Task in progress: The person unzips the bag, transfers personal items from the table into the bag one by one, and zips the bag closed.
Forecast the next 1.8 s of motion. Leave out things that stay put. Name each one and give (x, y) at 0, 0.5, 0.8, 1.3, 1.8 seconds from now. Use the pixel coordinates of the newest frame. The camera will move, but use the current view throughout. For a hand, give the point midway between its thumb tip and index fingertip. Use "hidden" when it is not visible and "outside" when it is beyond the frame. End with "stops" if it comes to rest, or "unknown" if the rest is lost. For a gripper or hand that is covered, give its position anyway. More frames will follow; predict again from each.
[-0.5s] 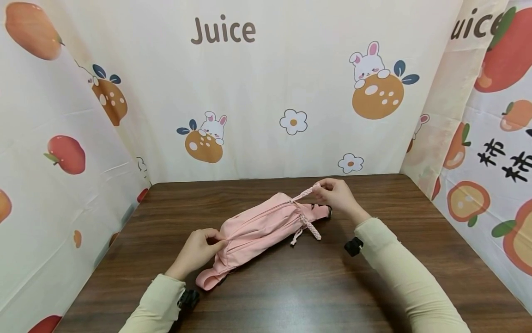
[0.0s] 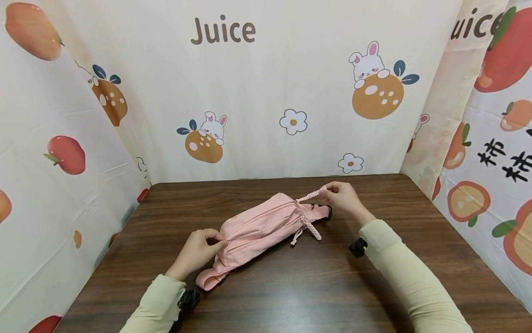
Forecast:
right hand: (322, 193) (325, 199) (329, 202) (330, 206) (329, 211)

